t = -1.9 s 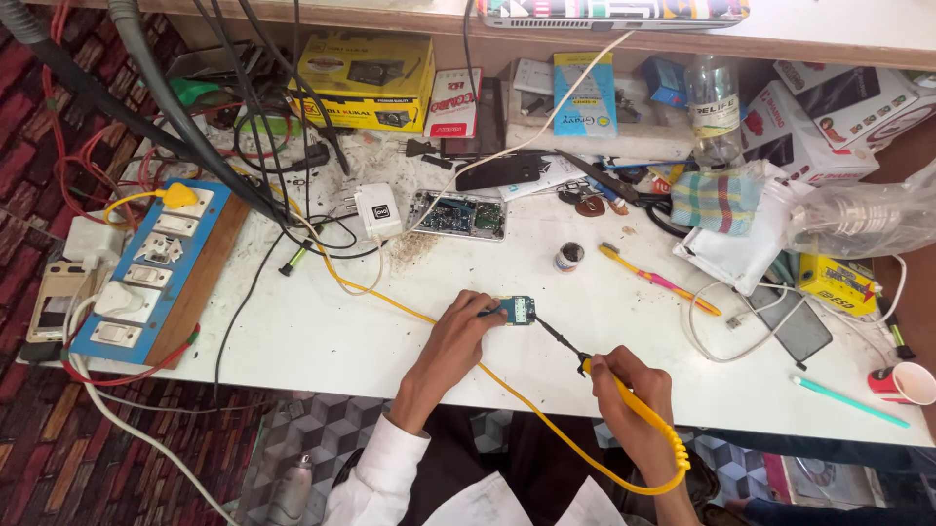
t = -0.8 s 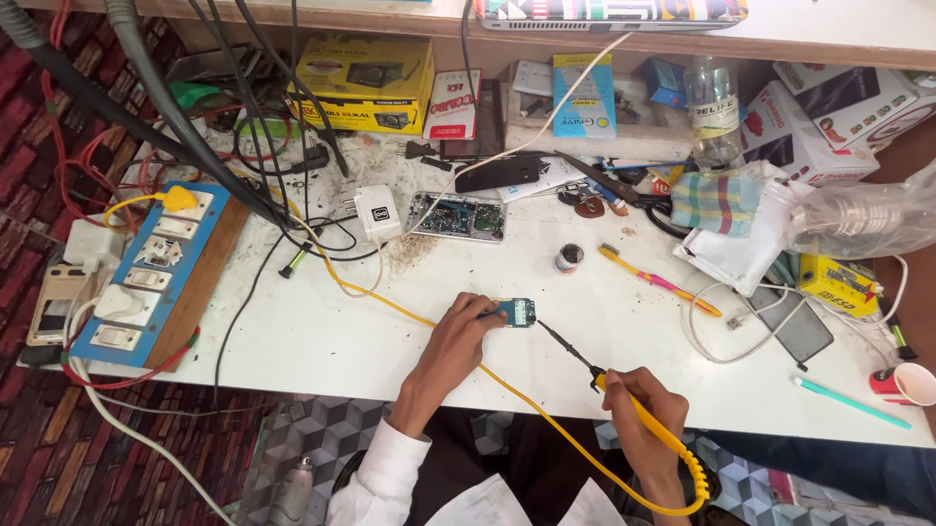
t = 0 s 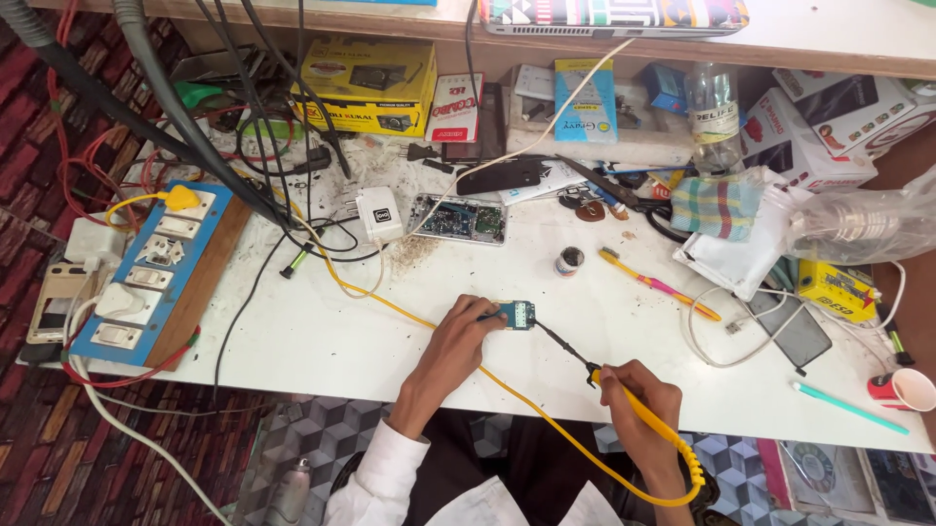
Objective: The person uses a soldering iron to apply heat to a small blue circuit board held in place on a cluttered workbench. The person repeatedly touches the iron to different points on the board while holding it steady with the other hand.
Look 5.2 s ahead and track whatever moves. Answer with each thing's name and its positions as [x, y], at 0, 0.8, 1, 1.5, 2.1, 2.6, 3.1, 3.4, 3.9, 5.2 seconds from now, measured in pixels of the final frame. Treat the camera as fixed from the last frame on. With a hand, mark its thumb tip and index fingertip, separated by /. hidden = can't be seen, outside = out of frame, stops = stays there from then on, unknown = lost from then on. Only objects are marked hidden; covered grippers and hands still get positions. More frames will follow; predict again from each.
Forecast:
yellow soldering iron: [604, 380] [595, 380] [585, 392] [588, 389] [595, 380] [604, 376] [612, 368] stops
right hand: [606, 372]/[603, 382] [586, 384]/[592, 375] [577, 396]/[581, 381] [581, 386]/[587, 386] [590, 379]/[592, 375] [603, 372]/[602, 373] [616, 358]/[612, 374] [619, 362]/[614, 376] [625, 355]/[622, 376] [616, 358]/[613, 376]

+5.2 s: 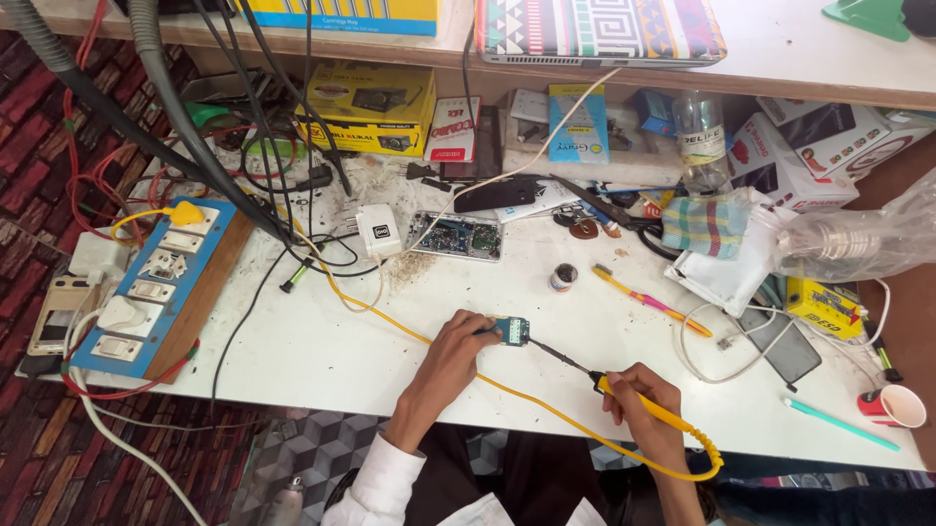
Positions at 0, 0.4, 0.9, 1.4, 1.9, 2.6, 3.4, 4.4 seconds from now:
yellow soldering iron: [608, 386] [607, 390] [599, 386] [588, 390] [579, 387] [580, 399] [578, 400] [596, 387]
right hand: [612, 376]/[609, 393] [611, 382]/[605, 390] [598, 379]/[596, 383] [583, 382]/[586, 384] [570, 383]/[575, 381] [577, 396]/[580, 395] [576, 395]/[579, 396] [598, 378]/[591, 393]

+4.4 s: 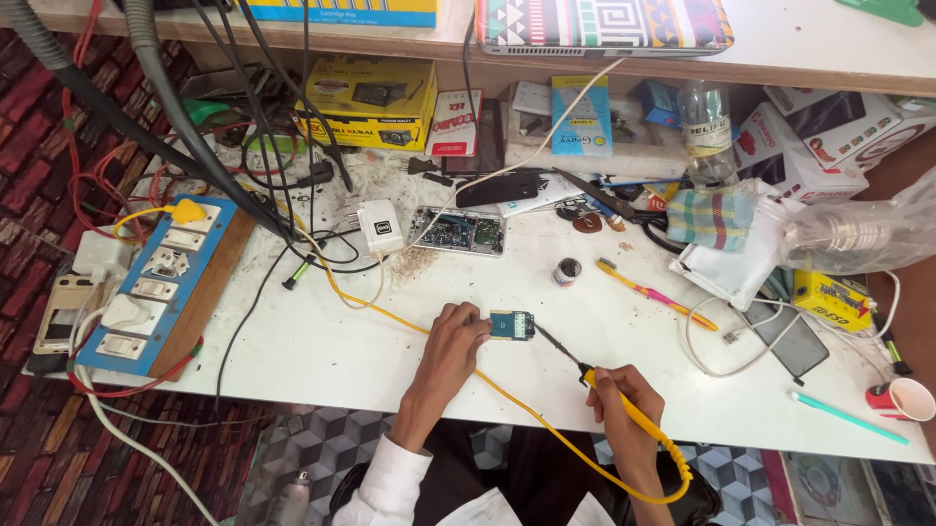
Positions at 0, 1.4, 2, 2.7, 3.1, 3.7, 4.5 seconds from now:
yellow soldering iron: [598, 381] [608, 381] [610, 377] [608, 376] [606, 387] [619, 378] [613, 379]
right hand: [600, 372]/[593, 387] [612, 372]/[608, 388] [612, 368]/[608, 381] [612, 368]/[607, 379] [611, 380]/[606, 390] [629, 366]/[622, 389] [613, 379]/[607, 374]

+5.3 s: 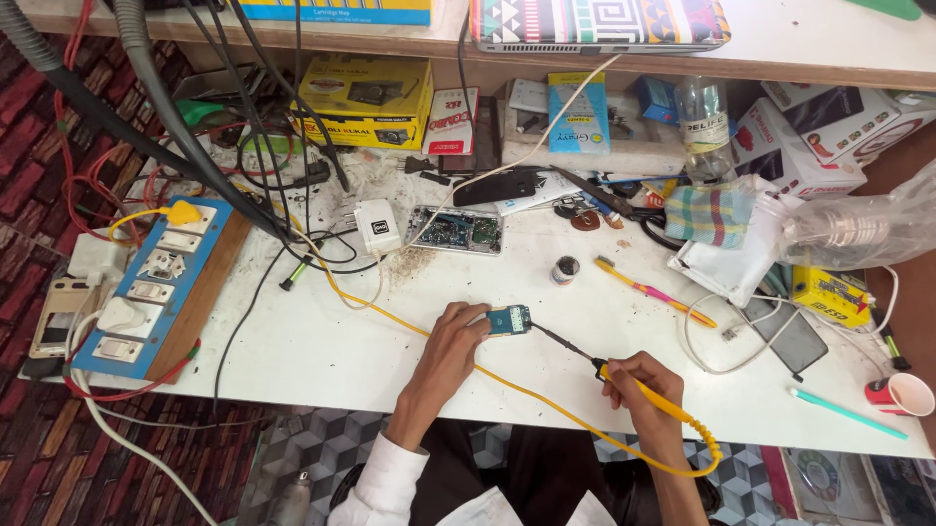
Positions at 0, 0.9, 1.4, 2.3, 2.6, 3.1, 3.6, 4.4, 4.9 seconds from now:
yellow soldering iron: [611, 373] [612, 372] [611, 367] [618, 367] [618, 366] [617, 366] [622, 361] stops
right hand: [614, 367]/[608, 377] [616, 363]/[611, 378] [611, 371]/[605, 365] [626, 356]/[621, 375] [626, 355]/[623, 374] [615, 370]/[610, 363] [631, 353]/[629, 367] [624, 353]/[620, 358] [632, 352]/[625, 364]

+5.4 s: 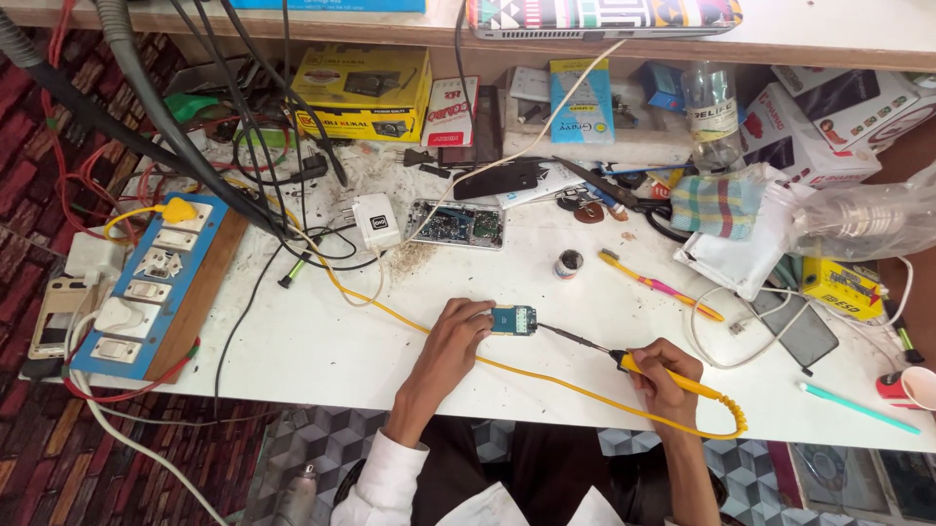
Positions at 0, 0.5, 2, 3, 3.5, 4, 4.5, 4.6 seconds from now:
yellow soldering iron: [630, 362] [630, 362] [600, 378] [595, 376] [608, 371] [621, 351] stops
right hand: [641, 356]/[637, 367] [641, 355]/[636, 364] [593, 383]/[598, 378] [596, 365]/[599, 384] [608, 364]/[604, 372] [624, 340]/[626, 359] [622, 354]/[615, 353] [620, 346]/[621, 360]

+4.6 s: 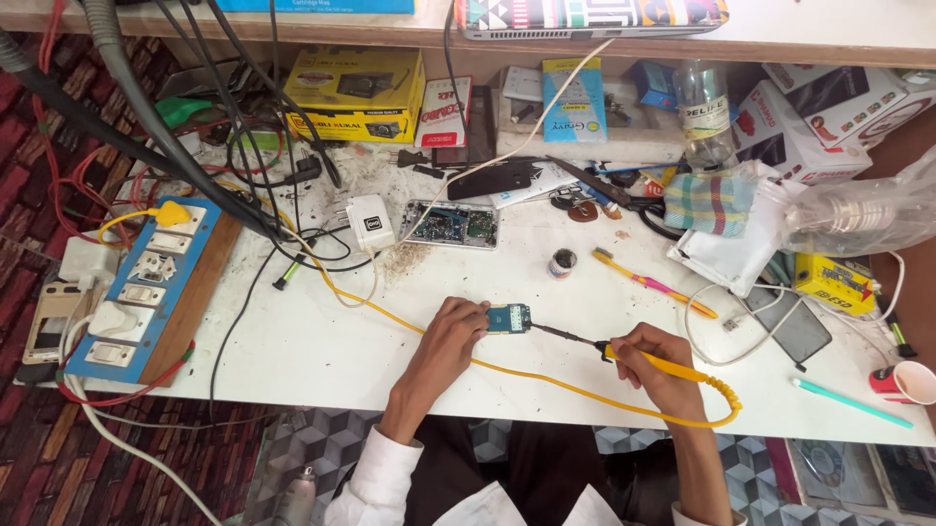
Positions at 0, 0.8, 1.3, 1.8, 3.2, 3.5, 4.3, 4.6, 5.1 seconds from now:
yellow soldering iron: [616, 352] [625, 358] [620, 363] [619, 363] [617, 398] [612, 396] [611, 387] stops
small blue circuit board: [505, 319] [498, 319] [483, 307] [493, 313] [510, 346] stops
left hand: [484, 335]/[487, 328] [459, 318]/[487, 298] [480, 334]/[482, 319] [508, 352]/[508, 333] [467, 361]/[490, 343] [464, 365]/[490, 342] [470, 360]/[496, 352] [471, 362]/[496, 354] [474, 358]/[491, 340]
right hand: [617, 345]/[618, 359] [631, 351]/[629, 364] [625, 355]/[620, 367] [623, 355]/[617, 367] [623, 393]/[616, 401] [617, 389]/[610, 397] [612, 390]/[607, 385] [621, 373]/[625, 396] [615, 384]/[609, 385]

